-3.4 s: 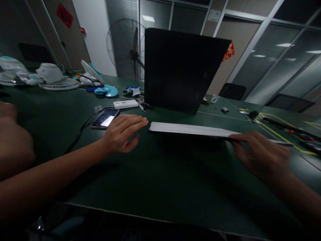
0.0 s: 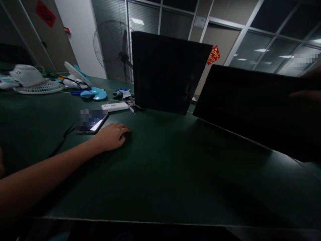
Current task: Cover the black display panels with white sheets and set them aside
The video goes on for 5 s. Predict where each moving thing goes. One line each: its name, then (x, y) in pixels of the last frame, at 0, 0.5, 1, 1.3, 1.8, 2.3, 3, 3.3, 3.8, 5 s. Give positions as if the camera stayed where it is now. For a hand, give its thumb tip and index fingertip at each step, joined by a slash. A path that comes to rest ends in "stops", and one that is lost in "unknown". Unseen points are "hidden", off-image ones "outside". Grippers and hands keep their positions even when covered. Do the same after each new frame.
black display panel: hidden (180, 125) (157, 147) (154, 146) (164, 146) stops
glossy white sheet: hidden (235, 139) (235, 139) (235, 139) (244, 139) (248, 144) (250, 145) (249, 146) (191, 143) (165, 144)
left hand: (125, 137)/(130, 132) (121, 129)/(124, 127) (116, 121)/(119, 120) (127, 132)/(128, 131) (131, 139)/(134, 131) (133, 141)/(135, 129) (135, 140)/(136, 129) (138, 139)/(137, 129) (137, 146)/(144, 127) (135, 145)/(138, 137)

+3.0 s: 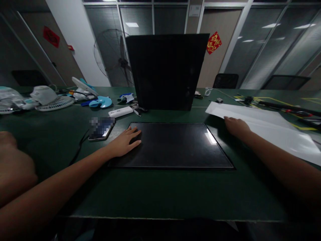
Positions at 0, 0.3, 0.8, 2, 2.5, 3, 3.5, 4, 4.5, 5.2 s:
glossy white sheet: (261, 134) (258, 135) (194, 139) (170, 142) (171, 142) (171, 142) (171, 142) (171, 142) hidden hidden
translucent white sheet: (251, 114) (251, 114) (251, 114) (251, 114) (255, 121) (264, 132) (214, 140) (190, 141) (177, 143) (170, 144)
left hand: (141, 141)/(141, 131) (143, 140)/(142, 130) (143, 146)/(147, 128) (141, 146)/(144, 138) (141, 146)/(144, 138) (141, 146)/(144, 138) (141, 146)/(144, 134) (140, 143)/(143, 131) (138, 139)/(139, 128) (135, 142)/(141, 131)
right hand: (228, 123)/(226, 120) (222, 119)/(221, 119) (183, 161)/(176, 155) (197, 131)/(195, 125) (231, 124)/(242, 121) (226, 123)/(229, 124) (194, 143)/(193, 143) (197, 138)/(202, 138) (189, 146)/(190, 139) (185, 152)/(181, 141)

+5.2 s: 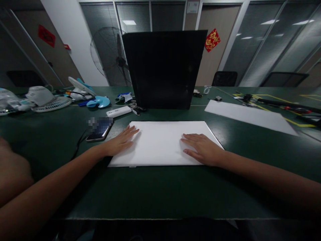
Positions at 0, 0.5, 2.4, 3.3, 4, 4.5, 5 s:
translucent white sheet: (249, 115) (249, 115) hidden (254, 128) (210, 139) (192, 142) (178, 144)

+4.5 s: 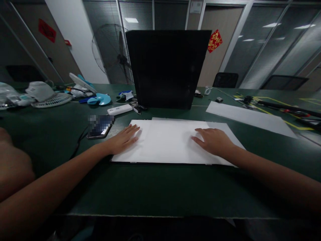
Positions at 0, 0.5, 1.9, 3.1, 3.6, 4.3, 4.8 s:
translucent white sheet: (193, 141) (179, 143) (171, 141) stops
translucent white sheet: (249, 118) (249, 118) (249, 118) hidden (261, 131) (206, 141) (192, 141)
right hand: (191, 138)/(194, 130) (185, 145)/(184, 139) (188, 142)/(188, 138) unknown

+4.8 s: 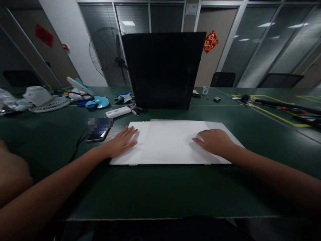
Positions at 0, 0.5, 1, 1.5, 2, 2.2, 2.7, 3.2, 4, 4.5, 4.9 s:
translucent white sheet: (190, 141) (178, 143) (172, 141) (169, 142) (169, 142) (169, 142) (169, 141) (169, 141) (171, 136) stops
right hand: (192, 139)/(198, 138) (185, 146)/(187, 137) (184, 149)/(182, 137) (184, 152)/(179, 138) (185, 154)/(177, 140) (185, 154)/(177, 141) (191, 133)/(192, 126) (204, 121)/(203, 122) (218, 115)/(209, 111) (211, 115)/(206, 112) (205, 119)/(202, 120)

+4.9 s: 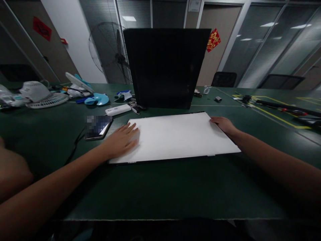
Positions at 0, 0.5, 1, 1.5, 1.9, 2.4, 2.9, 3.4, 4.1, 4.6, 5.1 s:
black display panel: (173, 159) (178, 153) (177, 149) (177, 146) (183, 131) (231, 109) (247, 116) (248, 118) (203, 135) (154, 153) (158, 149)
translucent white sheet: (174, 137) (179, 133) (176, 132) (177, 132) (183, 123) hidden hidden hidden hidden hidden hidden
left hand: (137, 143)/(139, 131) (135, 156)/(138, 154) (132, 149)/(141, 149) (137, 152)/(144, 152) (130, 140)/(131, 126) (137, 141)/(140, 129) (137, 141)/(139, 130) (138, 141)/(139, 130) (134, 136)/(135, 127) (126, 130)/(127, 132) (138, 146)/(133, 129)
right hand: (207, 119)/(204, 120) (214, 118)/(211, 118) unknown

